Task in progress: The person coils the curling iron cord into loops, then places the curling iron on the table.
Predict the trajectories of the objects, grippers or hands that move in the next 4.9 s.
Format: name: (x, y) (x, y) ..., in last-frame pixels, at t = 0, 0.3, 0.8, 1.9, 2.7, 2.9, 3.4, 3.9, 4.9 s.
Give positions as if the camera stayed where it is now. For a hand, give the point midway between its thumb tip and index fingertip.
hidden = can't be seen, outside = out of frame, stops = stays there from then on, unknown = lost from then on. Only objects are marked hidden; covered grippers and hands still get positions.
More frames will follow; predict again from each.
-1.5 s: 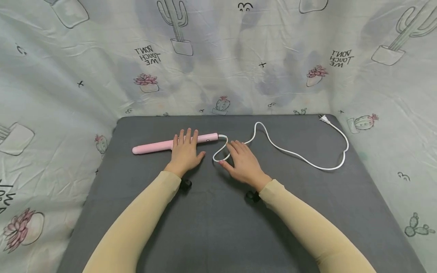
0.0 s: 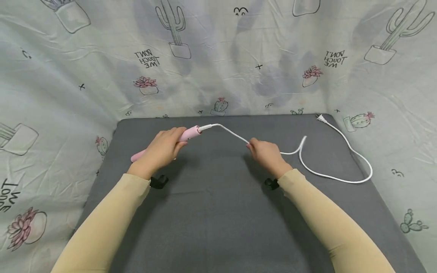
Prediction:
pink curling iron with white cord: (167, 145) (161, 147) (146, 142) (147, 145) (174, 150) (172, 150) (175, 146) (173, 146) (167, 146)
left hand: (184, 138) (181, 142) (168, 134) (162, 134) (192, 141) (190, 141) (189, 138) stops
right hand: (249, 148) (275, 134) (286, 150) (271, 161) (221, 149) (220, 153) (232, 155) (234, 162) (226, 182)

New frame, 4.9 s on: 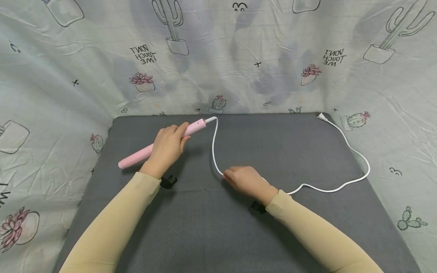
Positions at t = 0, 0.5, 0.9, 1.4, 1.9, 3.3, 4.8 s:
pink curling iron with white cord: (165, 143) (168, 147) (172, 154) (179, 160) (184, 163) (172, 157) (179, 162)
left hand: (186, 131) (193, 138) (199, 149) (203, 160) (204, 163) (195, 144) (201, 161)
right hand: (225, 179) (219, 179) (216, 164) (222, 147) (228, 141) (225, 169) (218, 156)

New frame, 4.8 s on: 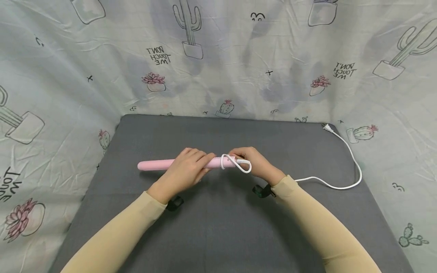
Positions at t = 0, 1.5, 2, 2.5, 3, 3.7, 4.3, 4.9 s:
pink curling iron with white cord: (188, 164) (191, 162) (189, 160) (181, 160) (185, 171) (193, 181) (197, 177) (193, 168)
left hand: (211, 164) (210, 156) (206, 150) (199, 148) (208, 163) (217, 182) (218, 177) (214, 165)
right hand: (226, 160) (228, 157) (228, 164) (233, 179) (233, 174) (232, 158) (233, 157) (229, 162)

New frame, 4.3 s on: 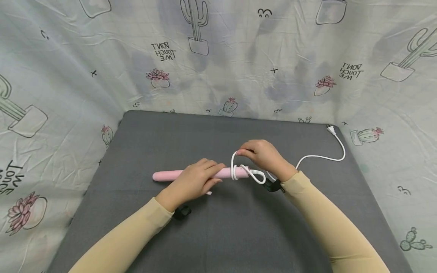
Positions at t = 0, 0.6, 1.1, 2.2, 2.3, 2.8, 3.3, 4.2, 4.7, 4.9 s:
pink curling iron with white cord: (200, 174) (196, 166) (190, 159) (174, 160) (175, 160) (182, 168) (192, 176) (189, 162) (184, 161) (186, 160)
left hand: (221, 175) (217, 163) (207, 147) (194, 145) (195, 147) (207, 167) (215, 181) (207, 156) (201, 149) (202, 150)
right hand: (236, 155) (232, 160) (225, 164) (231, 188) (230, 185) (234, 156) (238, 138) (226, 162) (220, 174) (222, 176)

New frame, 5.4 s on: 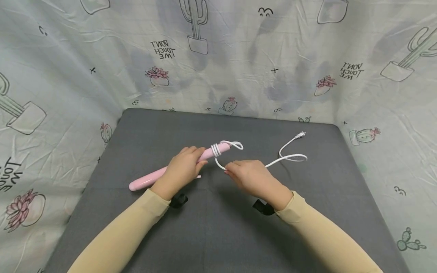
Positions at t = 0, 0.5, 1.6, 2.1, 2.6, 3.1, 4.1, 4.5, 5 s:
pink curling iron with white cord: (182, 166) (185, 175) (190, 175) (191, 178) (191, 174) (193, 172) (195, 166) (187, 157) (173, 148)
left hand: (204, 157) (212, 175) (208, 170) (208, 175) (210, 176) (207, 176) (209, 166) (200, 150) (184, 139)
right hand: (226, 174) (227, 168) (227, 165) (229, 165) (230, 164) (231, 164) (226, 165) (224, 163) (233, 176)

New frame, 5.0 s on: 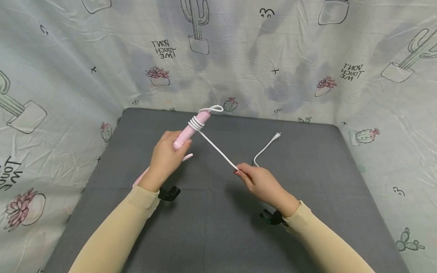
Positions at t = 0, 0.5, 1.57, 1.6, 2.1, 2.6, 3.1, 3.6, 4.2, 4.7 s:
pink curling iron with white cord: (173, 149) (179, 160) (195, 179) (195, 178) (195, 168) (191, 163) (186, 160) (184, 159) (187, 170) (192, 180)
left hand: (184, 139) (194, 151) (211, 183) (211, 182) (210, 169) (205, 157) (200, 150) (197, 150) (203, 164) (210, 181)
right hand: (233, 176) (231, 173) (235, 142) (236, 142) (234, 150) (229, 160) (225, 171) (226, 173) (229, 163) (236, 162)

